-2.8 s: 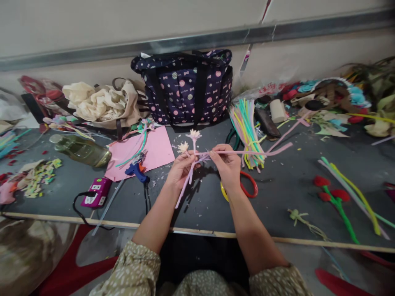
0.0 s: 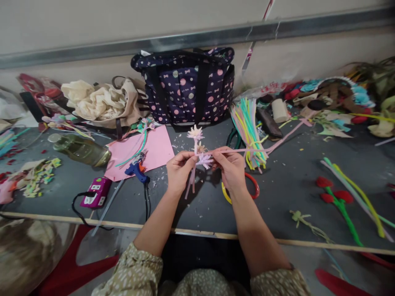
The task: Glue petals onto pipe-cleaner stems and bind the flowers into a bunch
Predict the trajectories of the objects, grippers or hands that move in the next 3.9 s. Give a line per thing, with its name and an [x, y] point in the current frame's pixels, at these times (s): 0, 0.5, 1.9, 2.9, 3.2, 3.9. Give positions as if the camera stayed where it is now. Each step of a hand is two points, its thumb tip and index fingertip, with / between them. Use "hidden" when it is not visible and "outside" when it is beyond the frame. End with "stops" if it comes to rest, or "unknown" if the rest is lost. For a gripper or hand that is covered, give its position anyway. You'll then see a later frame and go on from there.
bunch of pink and lilac pipe-cleaner flowers: [199, 155] [202, 155] [197, 156] [203, 163] [202, 163] [204, 166]
left hand: [197, 157]/[196, 155] [200, 160]/[201, 152] [199, 158]/[197, 157] [205, 166]/[201, 165] [204, 166]/[201, 165] [203, 169]/[204, 168]
right hand: [214, 151]/[214, 154] [217, 151]/[215, 152] [214, 153]/[212, 155] [214, 154]/[217, 154] [217, 156]/[218, 156] [210, 160]/[210, 158]

